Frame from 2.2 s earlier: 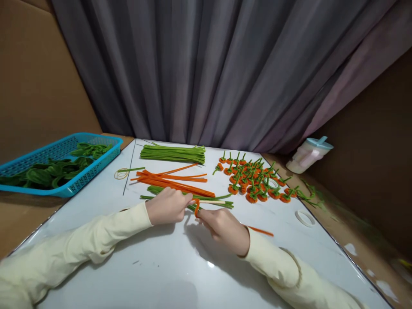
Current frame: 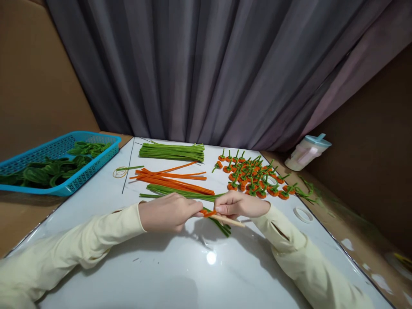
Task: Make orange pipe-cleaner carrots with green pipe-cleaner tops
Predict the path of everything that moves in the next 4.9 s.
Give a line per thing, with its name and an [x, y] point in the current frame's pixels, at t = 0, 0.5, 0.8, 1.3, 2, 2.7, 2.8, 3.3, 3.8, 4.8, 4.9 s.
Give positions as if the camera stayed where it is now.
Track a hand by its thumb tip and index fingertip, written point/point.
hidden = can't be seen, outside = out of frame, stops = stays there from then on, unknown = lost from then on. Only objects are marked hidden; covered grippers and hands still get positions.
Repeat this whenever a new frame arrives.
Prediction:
wooden stick: [214, 217] [208, 191] [198, 192] [207, 216] [203, 203] [203, 195] [202, 199] [209, 217] [193, 196] [203, 190] [200, 191]
orange pipe cleaner: [208, 214] [205, 197] [198, 207] [205, 206] [202, 205] [201, 200] [200, 204] [202, 213] [194, 201] [200, 194] [199, 194]
left hand: [188, 213]/[192, 218] [181, 197]/[203, 189] [177, 197]/[192, 192] [180, 214]/[194, 216] [180, 205]/[196, 201] [178, 199]/[201, 191] [178, 203]/[197, 197] [201, 218]/[199, 220] [181, 196]/[187, 196] [201, 194]/[204, 191] [197, 194]/[200, 193]
right hand: [212, 210]/[221, 220] [204, 195]/[204, 208] [207, 222]/[206, 231] [211, 195]/[216, 206] [208, 209]/[212, 223] [199, 207]/[201, 221] [206, 217]/[207, 226] [205, 207]/[213, 219] [196, 206]/[198, 219] [200, 200]/[206, 210] [200, 199]/[203, 209]

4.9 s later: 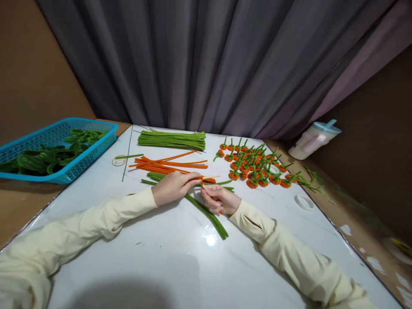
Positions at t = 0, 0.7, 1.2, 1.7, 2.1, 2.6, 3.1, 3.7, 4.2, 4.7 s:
wooden stick: [203, 179] [203, 205] [199, 179] [192, 202] [203, 177] [194, 185] [196, 200] [199, 194] [200, 180] [198, 168]
orange pipe cleaner: [202, 182] [199, 203] [200, 182] [194, 202] [203, 178] [195, 186] [194, 198] [196, 193] [198, 180] [197, 169]
single green pipe cleaner: hidden hidden hidden hidden hidden hidden [222, 197] [211, 180] [212, 165] [201, 158]
left hand: [199, 181]/[202, 180] [195, 205]/[189, 210] [186, 184]/[196, 182] [181, 196]/[177, 205] [200, 177]/[203, 176] [180, 186]/[187, 184] [188, 194]/[193, 197] [189, 190]/[196, 192] [197, 186]/[200, 184] [192, 174]/[199, 173]
right hand: [202, 187]/[206, 197] [205, 200]/[212, 209] [203, 185]/[205, 194] [200, 197]/[207, 208] [206, 183]/[210, 191] [200, 189]/[197, 196] [203, 194]/[207, 203] [204, 192]/[207, 198] [205, 183]/[207, 192] [206, 178]/[205, 184]

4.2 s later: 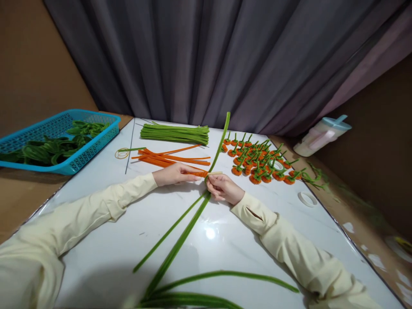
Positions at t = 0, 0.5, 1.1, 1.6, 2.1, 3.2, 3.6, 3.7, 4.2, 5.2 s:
wooden stick: [203, 174] [201, 162] [154, 143] [153, 147] [155, 149] [156, 152] [156, 151] [155, 151] [187, 173] [203, 182]
orange pipe cleaner: [202, 174] [200, 163] [155, 144] [154, 148] [155, 149] [156, 152] [156, 151] [155, 151] [187, 174] [203, 182]
bunch of green pipe cleaners: [165, 275] [165, 275] [165, 275] [180, 300] [189, 287] [210, 137] [175, 133] [174, 137] [174, 137] hidden
single green pipe cleaner: [216, 159] [205, 152] [221, 195] [216, 207] [216, 207] [208, 159] hidden hidden hidden hidden
left hand: [200, 180]/[203, 179] [196, 167]/[202, 167] [152, 150]/[152, 151] [149, 153]/[147, 157] [151, 155]/[152, 156] [151, 156]/[158, 156] [150, 155]/[157, 156] [150, 155]/[156, 157] [183, 177]/[191, 177] [186, 184]/[201, 178]
right hand: [208, 177]/[210, 186] [209, 172]/[208, 178] [241, 202]/[236, 189] outside/[217, 297] [230, 296]/[215, 291] [230, 138]/[210, 139] [178, 127]/[168, 110] [173, 122]/[164, 104] [189, 184]/[187, 185] [204, 186]/[203, 193]

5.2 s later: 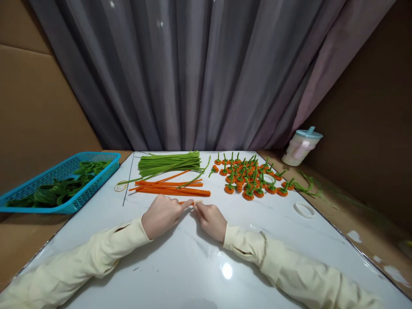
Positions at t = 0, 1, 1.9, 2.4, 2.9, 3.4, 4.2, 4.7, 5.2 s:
wooden stick: [194, 204] [192, 214] [192, 199] [196, 195] [195, 198] [197, 199] [199, 215] stops
orange pipe cleaner: [194, 204] [189, 212] [192, 199] [195, 195] [195, 200] [198, 199] [199, 216] [200, 215] [199, 211]
left hand: [177, 208]/[192, 201] [183, 214]/[186, 216] [188, 201]/[181, 209] [192, 199]/[192, 203] [186, 205]/[195, 195] [188, 205]/[196, 196] [188, 215]/[198, 211] [189, 213]/[201, 208] [188, 210]/[195, 205]
right hand: [196, 209]/[195, 216] [194, 209]/[191, 217] [200, 202]/[194, 196] [199, 197]/[197, 205] [197, 199]/[196, 205] [204, 204]/[201, 205] [199, 211]/[207, 217] [201, 211]/[202, 222] [201, 208]/[198, 210]

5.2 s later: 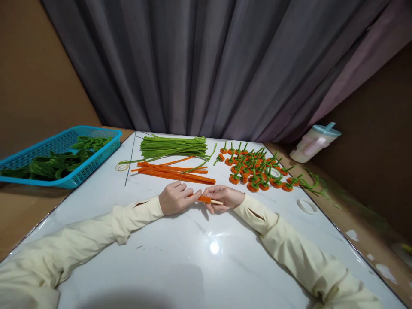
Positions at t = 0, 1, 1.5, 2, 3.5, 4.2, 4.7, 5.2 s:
wooden stick: [205, 200] [203, 188] [207, 175] [201, 161] [199, 160] [201, 159] stops
orange pipe cleaner: [205, 199] [202, 188] [207, 174] [201, 162] [199, 161] [200, 160] [198, 158] [200, 157]
left hand: [194, 197]/[201, 192] [198, 191]/[198, 179] [197, 148]/[200, 156] [209, 134]/[201, 143] [211, 132]/[200, 145] [209, 131]/[205, 144] [208, 128]/[203, 141] [213, 135]/[210, 148]
right hand: [207, 196]/[204, 198] [206, 184]/[206, 179] [209, 174]/[205, 174] [199, 166]/[199, 167] [198, 167]/[202, 170] [200, 159]/[198, 164] [195, 161]/[191, 171] [197, 161]/[190, 174]

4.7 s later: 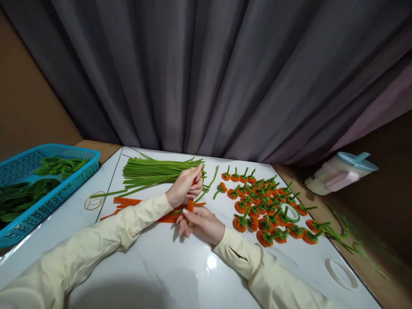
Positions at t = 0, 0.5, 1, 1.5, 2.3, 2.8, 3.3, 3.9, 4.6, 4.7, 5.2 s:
left hand: [206, 162]/[198, 178] [212, 171]/[208, 188] [211, 187]/[214, 195] [211, 199]/[212, 205] [209, 199]/[221, 202] [208, 208]/[218, 203] [205, 211]/[217, 203] [203, 209]/[213, 201] stops
right hand: [186, 209]/[180, 221] [188, 207]/[178, 225] [189, 207]/[183, 223] [187, 210]/[186, 228] [188, 210]/[180, 223] [185, 215]/[183, 229] [183, 218]/[184, 231] stops

